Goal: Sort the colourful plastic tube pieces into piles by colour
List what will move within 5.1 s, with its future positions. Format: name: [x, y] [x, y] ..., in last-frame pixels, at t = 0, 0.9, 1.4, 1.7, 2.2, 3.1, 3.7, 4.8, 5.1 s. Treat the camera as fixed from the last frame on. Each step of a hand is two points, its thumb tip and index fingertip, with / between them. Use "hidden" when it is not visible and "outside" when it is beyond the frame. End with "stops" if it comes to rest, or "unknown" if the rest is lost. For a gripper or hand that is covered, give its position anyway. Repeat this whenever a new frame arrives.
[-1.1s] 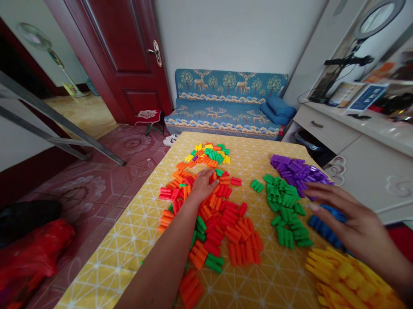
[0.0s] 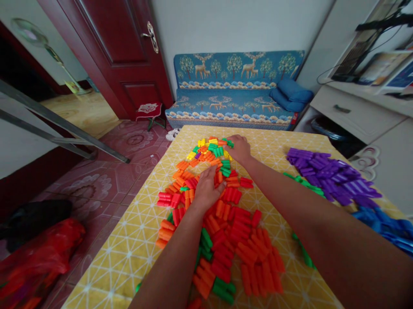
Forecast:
cluster of mixed-colour tube pieces: [212, 150] [213, 162] [196, 161] [209, 166] [225, 166] [221, 166] hidden hidden hidden
handful of yellow tube pieces: hidden hidden hidden hidden [235, 158] [220, 157] [218, 158] [216, 159] [220, 154]
left hand: [225, 181]/[218, 165] [225, 181]/[208, 158] [225, 184]/[210, 160] [225, 179]/[204, 158] [222, 177]/[205, 159] [220, 181]/[213, 165] [223, 174]/[212, 163] [208, 177]/[216, 178] [206, 177]/[210, 167]
right hand: [225, 146]/[227, 140] [206, 154]/[210, 158] [185, 156]/[190, 143] [196, 159]/[198, 158] [228, 149]/[226, 149] [227, 162]/[228, 154] [224, 163]/[221, 156] [217, 154]/[218, 153] [213, 157]/[212, 153]

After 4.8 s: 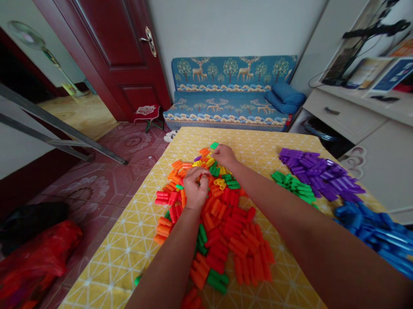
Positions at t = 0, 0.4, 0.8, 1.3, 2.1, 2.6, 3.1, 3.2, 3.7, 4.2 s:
handful of yellow tube pieces: [212, 160] [216, 155] [221, 149] [213, 157] [242, 197] [235, 205] [238, 201] [236, 204] [236, 202] [256, 200]
left hand: [204, 176]/[211, 177] [203, 176]/[205, 166] [204, 176]/[207, 167] [203, 173]/[206, 167] [233, 186]/[233, 177] [229, 183]/[231, 185] [219, 178]/[217, 183] [225, 183]/[219, 182] [221, 187]/[217, 187] [222, 194]/[230, 179]
right hand: [213, 154]/[214, 153] [210, 157]/[208, 153] [209, 155]/[213, 152] [208, 162]/[214, 160] [236, 193]/[238, 190] [233, 200]/[231, 200] [239, 192]/[238, 196] [234, 194]/[234, 193] [232, 192]/[232, 187] [256, 183]/[254, 188]

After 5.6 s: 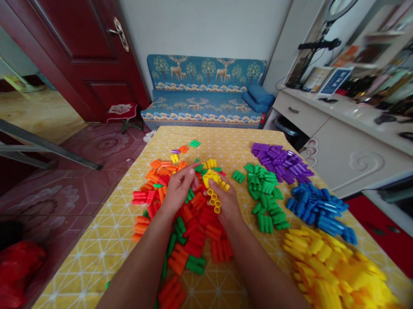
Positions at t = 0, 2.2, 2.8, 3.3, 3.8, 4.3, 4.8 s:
small bunch of yellow tube pieces: [210, 164] [210, 164] [198, 159] [212, 163] [214, 162] [214, 157] [284, 191]
left hand: [195, 171]/[203, 172] [178, 171]/[180, 166] [180, 174]/[182, 171] stops
right hand: [210, 179]/[213, 171] [254, 186]/[250, 182] [199, 163]/[198, 155] [172, 161]/[169, 159] [207, 151]/[212, 154] [214, 160]/[215, 153] [274, 195]/[272, 188]

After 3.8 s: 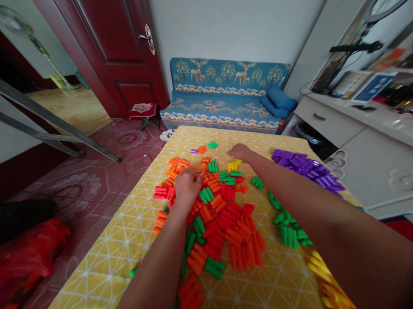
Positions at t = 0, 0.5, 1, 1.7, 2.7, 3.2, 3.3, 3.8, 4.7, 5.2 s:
small bunch of yellow tube pieces: [234, 165] [236, 160] [318, 204] [346, 270] hidden hidden hidden hidden hidden hidden
pile of green tube pieces: [288, 223] [288, 223] [288, 223] [288, 223] [288, 223] [288, 223] [300, 212] [292, 203] [285, 193] [302, 204]
right hand: [226, 153]/[231, 157] [233, 163]/[234, 156] [303, 206]/[300, 199] [339, 266]/[324, 248] [321, 261]/[311, 246] [308, 254]/[301, 254] [306, 253]/[299, 253] [300, 230]/[292, 228] [284, 224]/[273, 218] [240, 184]/[231, 176]

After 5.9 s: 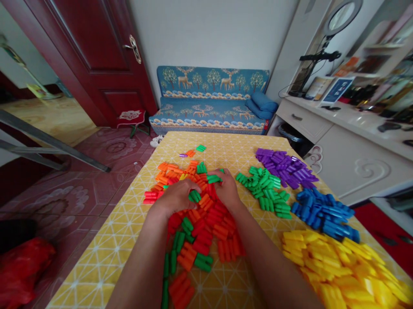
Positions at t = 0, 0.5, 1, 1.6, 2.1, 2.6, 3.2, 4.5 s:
handful of green tube pieces: [214, 178] [215, 190] [215, 189] [218, 191] [247, 173] hidden hidden hidden
handful of green tube pieces: hidden hidden hidden [202, 168] [202, 168] [202, 168] [201, 167] [235, 210]
left hand: [196, 206]/[201, 194] [204, 188]/[205, 176] [209, 189]/[211, 175] [157, 187]/[156, 181] [162, 189]/[162, 184] [162, 189]/[162, 184] [161, 189]/[162, 184] [162, 185]/[161, 179]
right hand: [217, 183]/[208, 174] [217, 183]/[213, 181] [220, 178]/[214, 178] [219, 181]/[219, 180] [243, 173]/[242, 169] [242, 171]/[242, 167] [201, 170]/[201, 162] [224, 195]/[222, 205]

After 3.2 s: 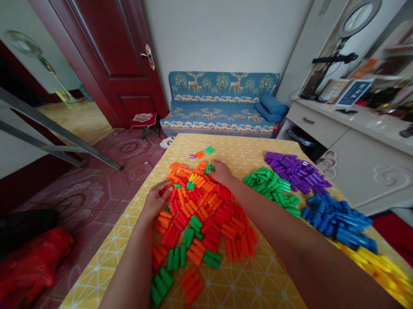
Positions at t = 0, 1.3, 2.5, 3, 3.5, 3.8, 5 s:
handful of green tube pieces: [210, 168] [245, 210] [214, 225] [263, 174] [262, 175] hidden hidden
small bunch of green tube pieces: hidden [220, 178] [220, 178] [220, 178] [220, 178] [220, 178] [208, 198]
left hand: [172, 188]/[173, 183] [174, 183]/[172, 178] [214, 210]/[217, 203] [173, 181]/[169, 175] [176, 183]/[174, 179] [189, 191]/[192, 180] [194, 191]/[196, 185]
right hand: [210, 171]/[210, 163] [234, 195]/[232, 205] [217, 201]/[207, 204] [254, 175]/[251, 173] [258, 176]/[263, 173] [236, 181]/[232, 175] [204, 201]/[206, 198]

